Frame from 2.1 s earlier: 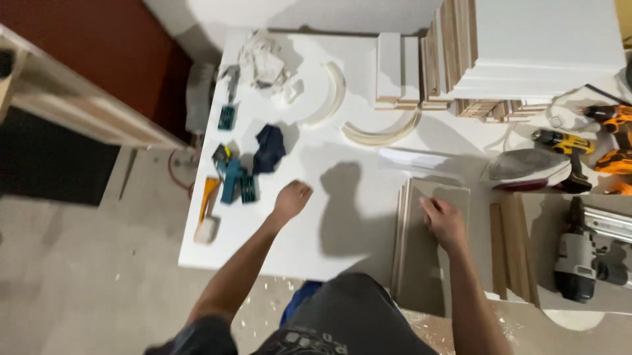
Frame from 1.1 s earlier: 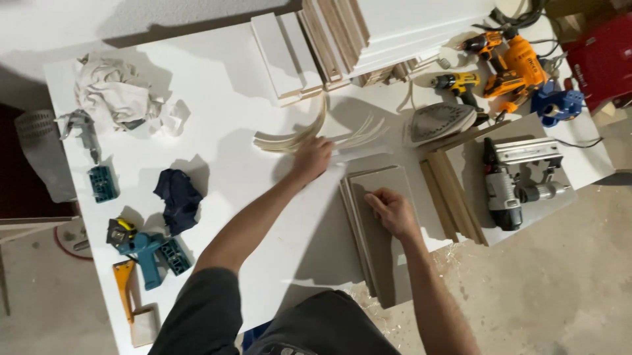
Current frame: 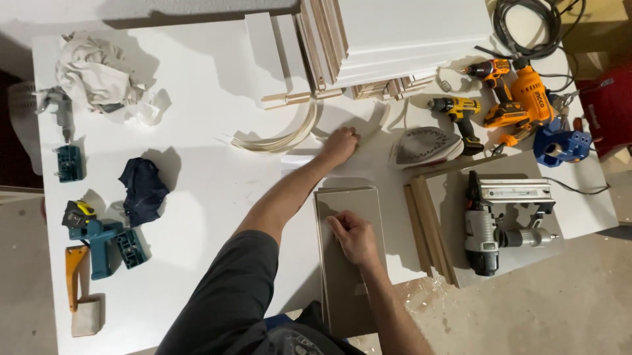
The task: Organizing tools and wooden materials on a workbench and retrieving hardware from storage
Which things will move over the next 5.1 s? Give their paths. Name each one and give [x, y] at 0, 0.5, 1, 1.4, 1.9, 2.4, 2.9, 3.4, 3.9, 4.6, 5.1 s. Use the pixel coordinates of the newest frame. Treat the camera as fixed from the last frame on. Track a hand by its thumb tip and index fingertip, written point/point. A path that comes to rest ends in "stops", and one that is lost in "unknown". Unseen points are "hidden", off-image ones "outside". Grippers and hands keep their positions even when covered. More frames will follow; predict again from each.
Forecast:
curved cream edge-banding strips: [369, 129] [364, 137] [364, 137] [364, 137] [364, 137] [361, 146] [358, 150] stops
curved cream edge-banding strips: [281, 142] [285, 128] [324, 127] [337, 141] [340, 115] [337, 121] stops
stack of taupe panels with two stickers: [354, 261] [354, 261] [354, 261] [354, 261] [354, 261] [354, 261] [354, 261] [353, 266] [366, 281] [361, 263] [316, 291]
left hand: [358, 144]/[354, 143] [276, 138]/[279, 134] [340, 133]/[340, 131] [327, 137]/[327, 138] [337, 120]/[339, 115] [346, 156]/[342, 154] [291, 215]/[295, 221] [330, 270]/[316, 254] [363, 286]/[336, 271] [369, 273]/[333, 258] [305, 292]/[275, 271]
right hand: [332, 218]/[331, 225] [330, 220]/[331, 225] [328, 217]/[328, 222] [330, 217]/[329, 222] [328, 216]/[328, 222] [328, 214]/[327, 221] [346, 216]/[341, 219] [388, 259]/[380, 256] [367, 292]/[373, 262] [374, 251]/[368, 247] [327, 297]/[337, 259]

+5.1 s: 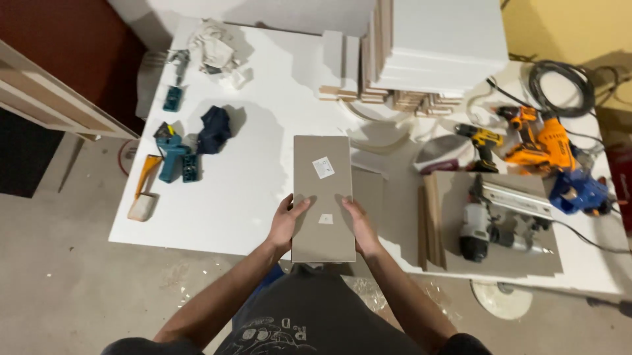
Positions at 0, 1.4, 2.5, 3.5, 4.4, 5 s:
stack of taupe panels with two stickers: [323, 198] [289, 58] [295, 56] stops
stack of taupe panels with one small sticker: [367, 202] [367, 202] [367, 202] [367, 202] [367, 202] [355, 219]
crumpled off-white rag: [213, 47] [213, 47] [213, 47] [198, 44] [203, 48] [203, 48]
left hand: [314, 195]/[294, 194] [279, 49]/[272, 65] [282, 55]/[285, 71] [232, 69]/[232, 64] [312, 225]/[310, 230] [343, 226]/[325, 227]
right hand: [331, 187]/[345, 192] [290, 49]/[306, 69] [287, 66]/[289, 58] [286, 72]/[294, 63] [377, 242]/[381, 247] [369, 244]/[371, 247]

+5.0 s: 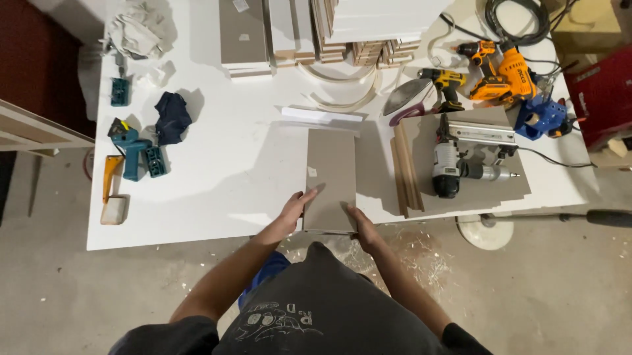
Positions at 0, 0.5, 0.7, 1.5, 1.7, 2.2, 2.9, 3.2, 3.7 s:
stack of taupe panels with one small sticker: [331, 180] [289, 167] [244, 134] [199, 28] [199, 29] [210, 37] [190, 25] stops
left hand: [318, 187]/[302, 193] [273, 173]/[274, 178] [226, 140]/[233, 146] [173, 17]/[181, 41] [175, 18]/[186, 42] [198, 47]/[190, 48] [277, 183]/[280, 160] [308, 182]/[330, 193] [374, 233]/[375, 238]
right hand: [346, 200]/[350, 204] [305, 185]/[321, 187] [251, 146]/[273, 148] [212, 46]/[212, 69] [217, 51]/[218, 71] [207, 68]/[216, 88] [292, 156]/[262, 153] [287, 235]/[295, 202] [396, 247]/[393, 253]

